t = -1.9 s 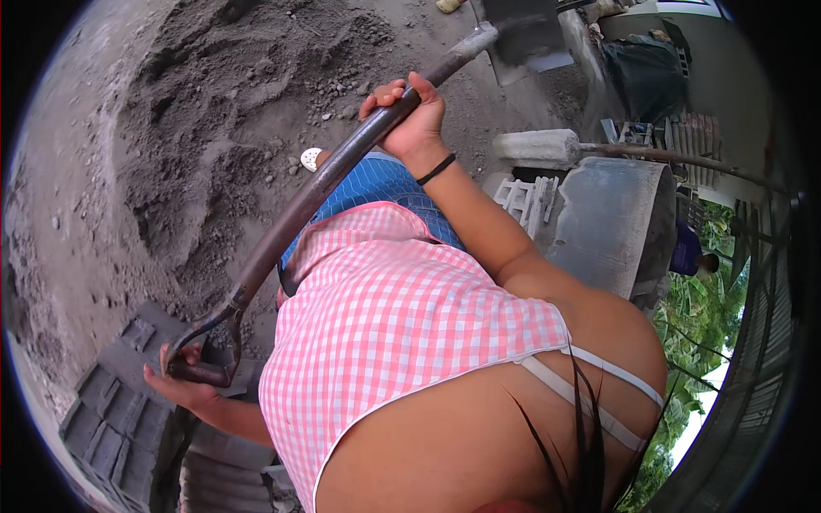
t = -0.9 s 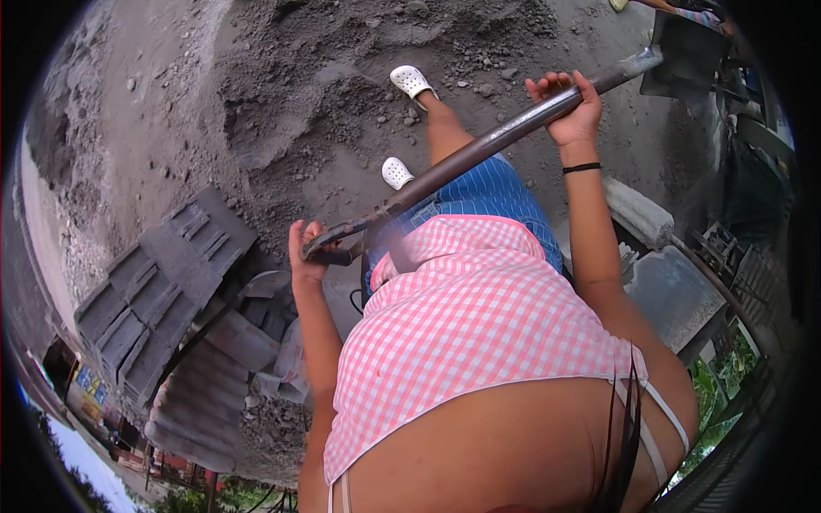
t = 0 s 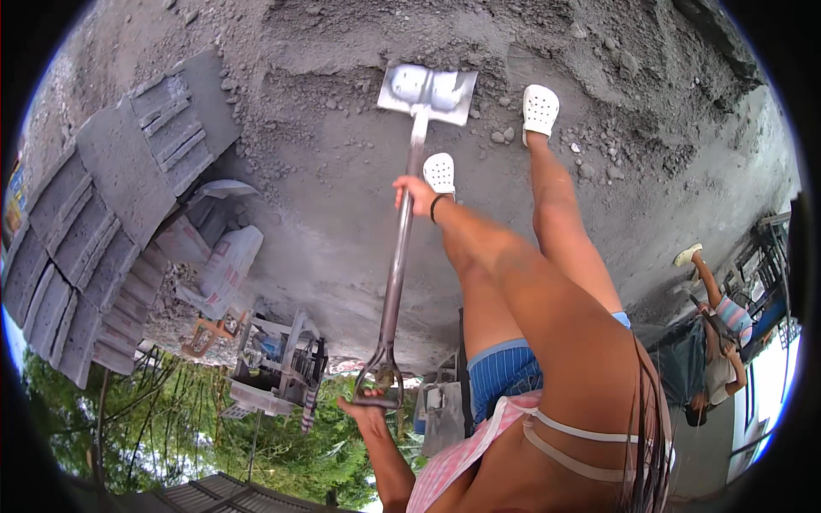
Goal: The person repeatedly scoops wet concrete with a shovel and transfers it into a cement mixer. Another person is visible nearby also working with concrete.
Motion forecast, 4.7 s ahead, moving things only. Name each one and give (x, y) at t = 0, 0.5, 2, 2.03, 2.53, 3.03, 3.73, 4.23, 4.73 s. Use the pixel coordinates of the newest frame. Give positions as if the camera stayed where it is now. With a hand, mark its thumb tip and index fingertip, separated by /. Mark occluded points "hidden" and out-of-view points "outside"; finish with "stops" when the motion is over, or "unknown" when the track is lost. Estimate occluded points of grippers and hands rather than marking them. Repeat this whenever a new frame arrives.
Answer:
metal shovel with D-handle: (405, 215) (400, 208) (480, 477) (481, 480) outside (549, 413) (534, 426) (502, 434) (513, 428)
left hand: (339, 422)/(361, 414) (312, 358)/(334, 350) (499, 480)/(493, 470) (499, 481)/(493, 472) (448, 488)/(450, 475) (435, 500)/(452, 476) (540, 450)/(537, 429) (502, 440)/(489, 427) (531, 387)/(513, 378)
right hand: (384, 208)/(390, 212) (400, 168)/(400, 171) (477, 471)/(477, 469) (477, 476)/(478, 473) outside (591, 357)/(585, 352) (517, 423)/(505, 415) (496, 443)/(495, 436) (478, 475)/(481, 468)

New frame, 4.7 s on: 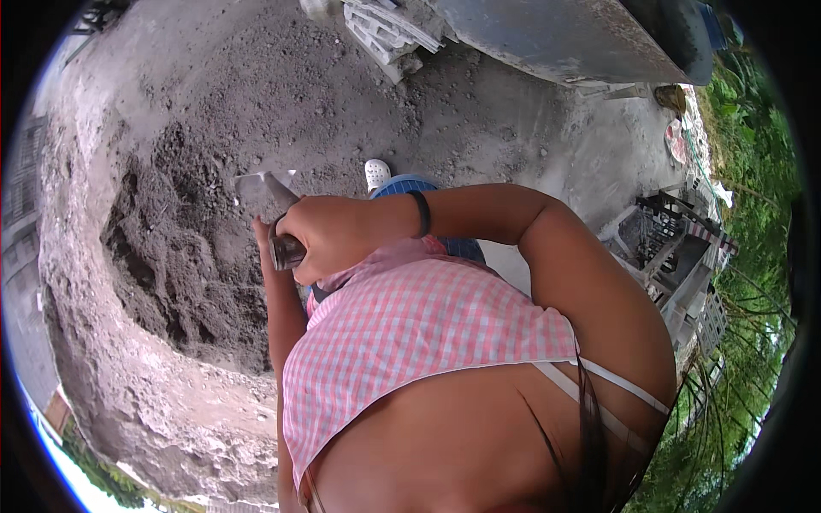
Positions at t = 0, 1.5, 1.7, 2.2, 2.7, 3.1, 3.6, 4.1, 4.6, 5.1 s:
metal shovel with D-handle: (277, 203) (150, 204) (126, 231) (219, 145) (178, 183) (188, 194) (183, 233) (224, 62) outside (166, 194)
left hand: (262, 203)/(297, 191) (131, 217)/(134, 201) (100, 243)/(98, 243) (225, 144)/(222, 143) (194, 191)/(188, 189) (200, 211)/(194, 209) (168, 252)/(167, 252) (194, 40)/(212, 33) outside (150, 194)/(151, 188)
right hand: (308, 273)/(310, 255) (350, 157)/(348, 171) (308, 132)/(307, 156) (364, 40)/(363, 67) (173, 98)/(179, 106) (196, 116)/(205, 124) (255, 142)/(265, 160) (446, 194)/(429, 210) (378, 199)/(365, 208) (356, 157)/(355, 176)

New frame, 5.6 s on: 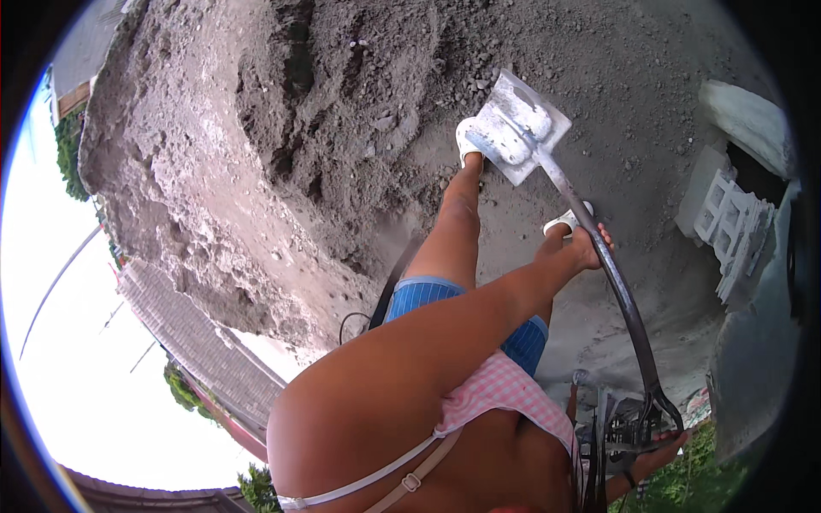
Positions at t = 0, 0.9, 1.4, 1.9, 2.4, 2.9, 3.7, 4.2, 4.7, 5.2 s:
metal shovel with D-handle: (593, 233) (353, 95) (493, 216) (713, 464) (745, 447) hidden (325, 260) (278, 235) (341, 158) (393, 202)
left hand: (587, 223)/(596, 223) (322, 97)/(343, 84) (415, 158)/(453, 163) unknown
right hand: (691, 429)/(677, 432) (493, 127)/(488, 149) (631, 345)/(612, 357) (631, 457)/(620, 451) (663, 411)/(660, 411) (639, 401)/(639, 391) (682, 394)/(658, 374) (664, 349)/(637, 337) unknown

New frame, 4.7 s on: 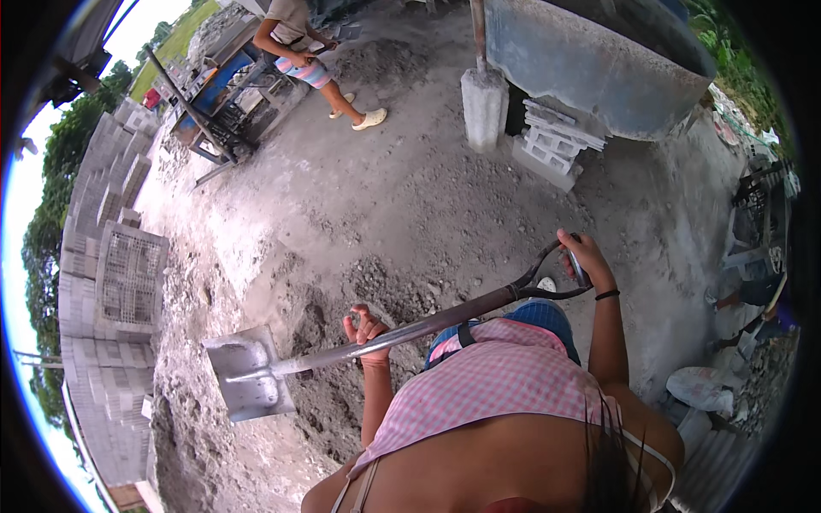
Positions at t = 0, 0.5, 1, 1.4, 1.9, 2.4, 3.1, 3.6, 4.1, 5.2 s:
metal shovel with D-handle: (385, 341) (414, 333) (499, 268) (524, 237) (519, 246) (511, 267) (502, 246) (564, 213) (535, 225) (501, 258)
left hand: (347, 317)/(354, 309) (377, 323)/(377, 316) (442, 269)/(452, 262) (435, 269)/(444, 269) (542, 266)/(543, 262) (523, 289)/(538, 298) (501, 245)/(509, 238) (667, 282)/(710, 258) (437, 269)/(446, 268) (432, 290)/(438, 293)

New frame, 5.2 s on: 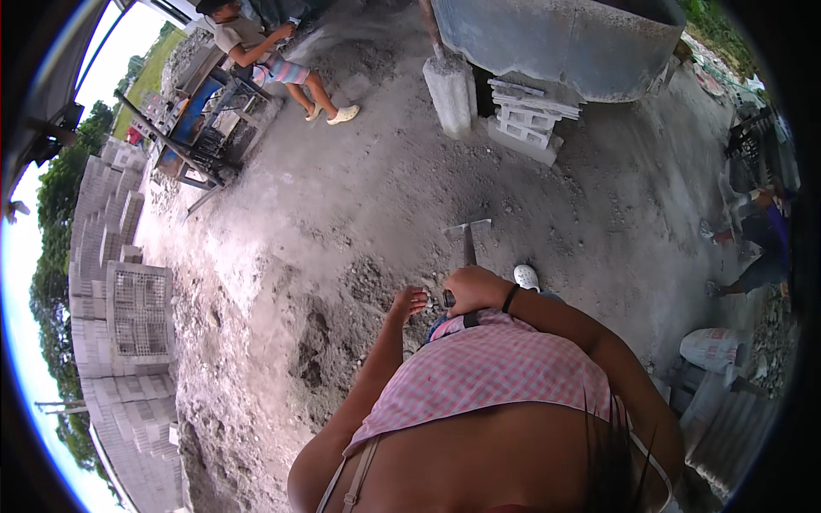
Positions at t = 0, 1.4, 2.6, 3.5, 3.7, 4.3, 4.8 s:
metal shovel with D-handle: (468, 250) (437, 203) (562, 128) (494, 132) (457, 196) (405, 369) (383, 381)
left hand: (414, 288)/(422, 290) (440, 164)/(456, 162) (564, 90)/(575, 99) (517, 90)/(532, 101) (467, 161)/(481, 166) (381, 376)/(395, 362) (381, 437)/(384, 417)
right hand: (454, 313)/(460, 295) (605, 270)/(598, 258) (652, 384)/(657, 354) (669, 304)/(672, 278) (588, 281)/(591, 265) (462, 326)/(451, 310) (474, 229)/(473, 237)

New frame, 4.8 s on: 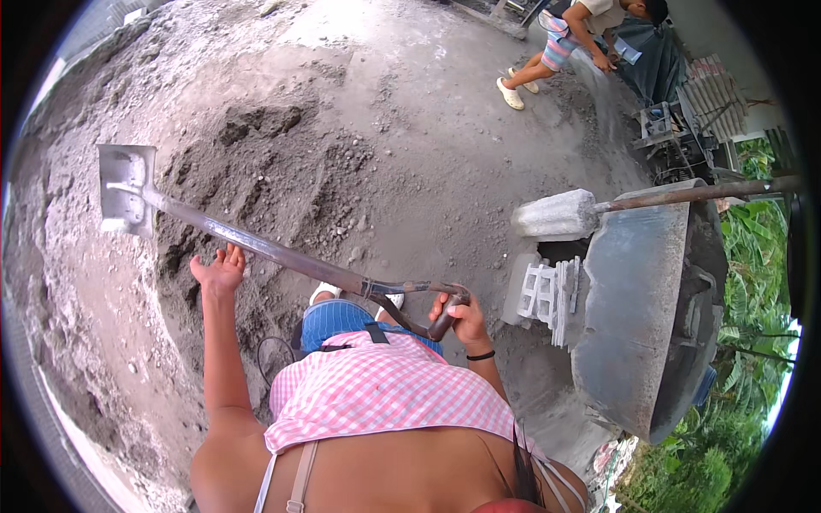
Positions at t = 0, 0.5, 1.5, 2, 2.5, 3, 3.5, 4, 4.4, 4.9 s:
metal shovel with D-handle: (263, 248) (320, 267) (252, 184) (274, 214) (354, 305) (627, 325) (661, 363) (460, 282) (323, 286) (361, 224)
left hand: (198, 254)/(220, 248) (296, 262)/(303, 258) (248, 184)/(253, 179) (257, 214)/(260, 210) (329, 272)/(338, 276) (652, 292)/(645, 307) (698, 302)/(692, 304) (423, 206)/(424, 215) (297, 271)/(301, 272) (364, 226)/(365, 220)
right hand: (455, 304)/(444, 301) (497, 284)/(483, 302) (341, 189)/(332, 201) (368, 232)/(361, 243) (465, 413)/(450, 420) (493, 417)/(481, 420) (541, 442)/(539, 444) (524, 394)/(508, 400) (486, 339)/(476, 350) (526, 199)/(517, 219)

